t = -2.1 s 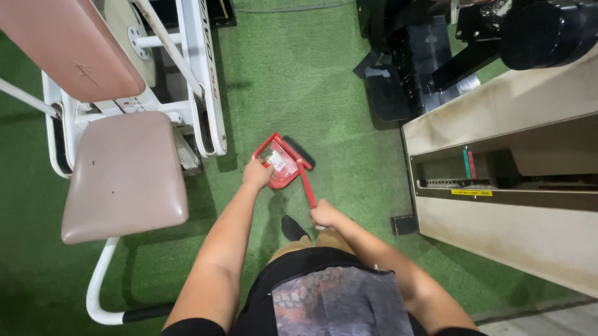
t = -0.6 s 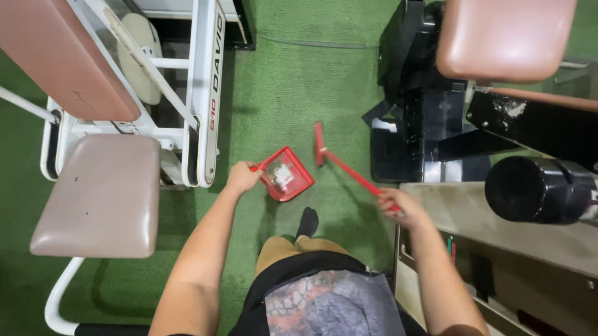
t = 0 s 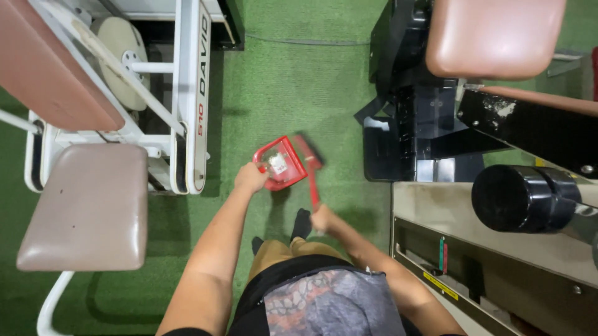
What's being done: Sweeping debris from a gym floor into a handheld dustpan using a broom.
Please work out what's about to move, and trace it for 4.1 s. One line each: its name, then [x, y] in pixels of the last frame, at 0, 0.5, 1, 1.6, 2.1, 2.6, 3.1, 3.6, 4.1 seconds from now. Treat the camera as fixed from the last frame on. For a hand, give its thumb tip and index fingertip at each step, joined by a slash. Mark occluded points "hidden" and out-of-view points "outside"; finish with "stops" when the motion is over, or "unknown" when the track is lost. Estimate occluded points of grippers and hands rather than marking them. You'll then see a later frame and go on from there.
red long-handled dustpan: [278, 163] [274, 160] [254, 137] [252, 133] [252, 131] [252, 126] [276, 85] stops
red broom with black bristles: [312, 175] [350, 167] [309, 162] [314, 155] [267, 155] [280, 126] [342, 71] [292, 102] [310, 90]
left hand: [268, 172]/[264, 165] [254, 165]/[249, 157] [243, 151]/[241, 144] [245, 136]/[242, 129] [242, 130]/[239, 124] [239, 125]/[239, 121] [257, 96]/[252, 93] [277, 91]/[271, 87] [271, 100]/[266, 93]
right hand: [314, 217]/[312, 217] [386, 203]/[379, 192] [294, 200]/[295, 201] [335, 196]/[335, 194] [255, 193]/[254, 197] [291, 163]/[290, 163] [359, 102]/[359, 102] [302, 142]/[303, 144] [336, 115]/[341, 117]

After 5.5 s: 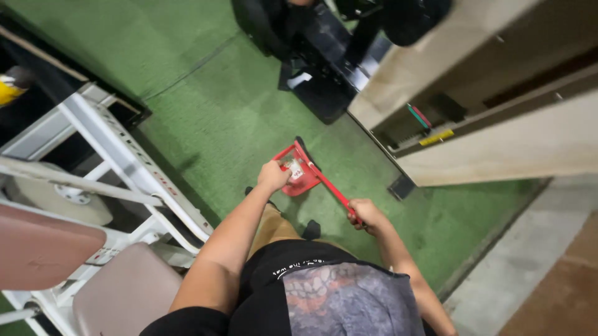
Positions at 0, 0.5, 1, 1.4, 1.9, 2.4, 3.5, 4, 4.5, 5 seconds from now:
red long-handled dustpan: [294, 170] [350, 195] [352, 183] [341, 173] [300, 145] [270, 127] [219, 88] [228, 76] [224, 67] [221, 64]
red broom with black bristles: [321, 178] [391, 218] [399, 232] [356, 194] [378, 193] [289, 140] [240, 62] [258, 21] [243, 64] [251, 19]
left hand: [290, 171]/[284, 164] [337, 189]/[333, 181] [346, 183]/[342, 174] [329, 170]/[320, 168] [280, 137]/[277, 134] [258, 132]/[257, 127] [206, 96]/[200, 97] [222, 87]/[218, 91] [218, 76]/[211, 82] [216, 72]/[211, 80]
right hand: [349, 202]/[348, 207] [412, 248]/[407, 255] [388, 250]/[390, 254] [351, 234]/[349, 231] [386, 209]/[383, 212] [282, 162]/[282, 165] [263, 72]/[265, 76] [282, 42]/[281, 44] [274, 88]/[275, 89] [284, 37]/[284, 39]

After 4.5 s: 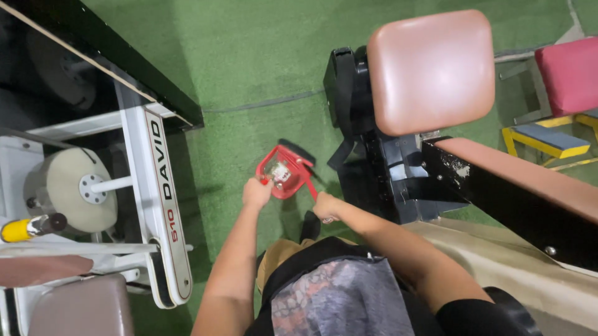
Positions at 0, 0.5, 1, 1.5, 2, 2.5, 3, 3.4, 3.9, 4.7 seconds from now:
red long-handled dustpan: [283, 172] [282, 168] [280, 165] [257, 147] [250, 137] [246, 137] [247, 124] [253, 79] [260, 66] [278, 22]
red broom with black bristles: [304, 172] [336, 131] [304, 164] [315, 116] [277, 140] [286, 135] [255, 109] [298, 44] [290, 62] [337, 13]
left hand: [272, 181]/[263, 177] [271, 177]/[265, 177] [273, 170]/[268, 172] [242, 151]/[239, 150] [242, 139]/[234, 141] [238, 137]/[234, 140] [225, 115]/[224, 118] [235, 93]/[233, 93] [252, 76]/[248, 79] [246, 29]/[242, 28]
right hand: [319, 212]/[320, 213] [357, 166]/[356, 166] [337, 193]/[334, 191] [332, 157]/[332, 156] [311, 171]/[311, 169] [289, 177]/[290, 179] [288, 144]/[285, 145] [324, 72]/[323, 73] [306, 104]/[310, 109] [355, 40]/[353, 43]

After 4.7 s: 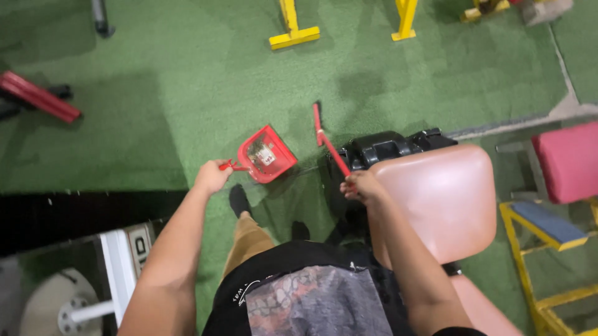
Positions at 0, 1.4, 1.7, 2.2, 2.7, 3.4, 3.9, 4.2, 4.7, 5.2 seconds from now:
red long-handled dustpan: [266, 154] [226, 136] [222, 136] [238, 94] [288, 59] [308, 58] [303, 44] [290, 21] [289, 14] [346, 13]
red broom with black bristles: [329, 146] [276, 127] [231, 141] [261, 95] [350, 85] [331, 89] [319, 71] [310, 81] [292, 32] [390, 57]
left hand: [231, 169]/[227, 162] [213, 138]/[212, 141] [212, 130]/[209, 135] [215, 91]/[219, 96] [272, 62]/[271, 61] [303, 57]/[300, 60] [296, 25]/[294, 29] [281, 12]/[281, 13] [285, 5]/[285, 9] [328, 1]/outside
right hand: [349, 177]/[346, 179] [264, 168]/[266, 174] [238, 186]/[241, 188] [276, 138]/[273, 137] [345, 114]/[340, 114] [302, 116]/[301, 122] [295, 112]/[303, 108] [275, 93]/[273, 95] [266, 68]/[271, 67] [362, 90]/[362, 88]

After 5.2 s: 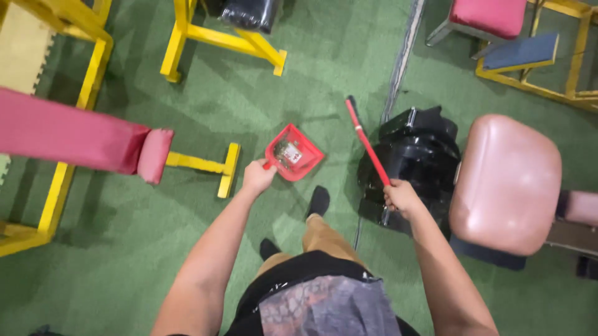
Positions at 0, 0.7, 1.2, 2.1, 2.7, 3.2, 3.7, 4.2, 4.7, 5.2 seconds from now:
red long-handled dustpan: [293, 153] [311, 123] [304, 119] [282, 112] [282, 108] [323, 61] [351, 38] [351, 39] [338, 38] [341, 29]
red broom with black bristles: [365, 142] [336, 152] [370, 93] [352, 140] [301, 111] [382, 58] [390, 58] [389, 52] [366, 58] [365, 29]
left hand: [275, 166]/[267, 159] [302, 129]/[294, 126] [303, 123]/[294, 126] [275, 117]/[271, 122] [266, 107]/[266, 114] [301, 69]/[300, 70] [339, 51]/[335, 56] [338, 46]/[335, 53] [328, 46]/[324, 51] [335, 28]/[331, 33]
right hand: [385, 188]/[381, 186] [372, 199]/[364, 190] [374, 134]/[371, 133] [345, 181]/[344, 181] [312, 163]/[309, 158] [381, 111]/[379, 108] [375, 102]/[379, 102] [417, 91]/[411, 87] [359, 100]/[359, 103] [367, 78]/[364, 79]

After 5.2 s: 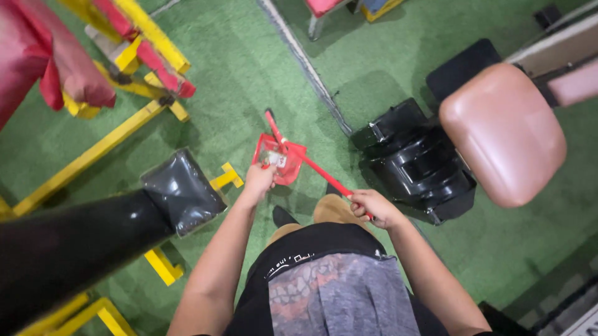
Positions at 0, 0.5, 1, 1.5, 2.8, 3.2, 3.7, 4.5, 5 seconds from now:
red long-handled dustpan: [278, 160] [318, 101] [341, 75] [335, 72] [298, 128] [309, 91] [355, 39] [375, 23] outside
red broom with black bristles: [306, 160] [382, 90] [418, 74] [372, 76] [321, 127] [351, 92] [441, 29] [410, 36] [394, 49]
left hand: [275, 166]/[274, 170] [302, 117]/[301, 118] [332, 90]/[327, 95] [331, 85]/[325, 87] [289, 133]/[289, 137] [296, 106]/[294, 105] [335, 58]/[334, 58] [371, 26]/[362, 32] outside
right hand: [350, 198]/[349, 199] [395, 138]/[392, 137] [403, 114]/[403, 115] [401, 114]/[399, 114] [346, 170]/[345, 172] [379, 118]/[382, 122] [442, 57]/[441, 61] [432, 85]/[426, 82] [363, 75]/[361, 77]

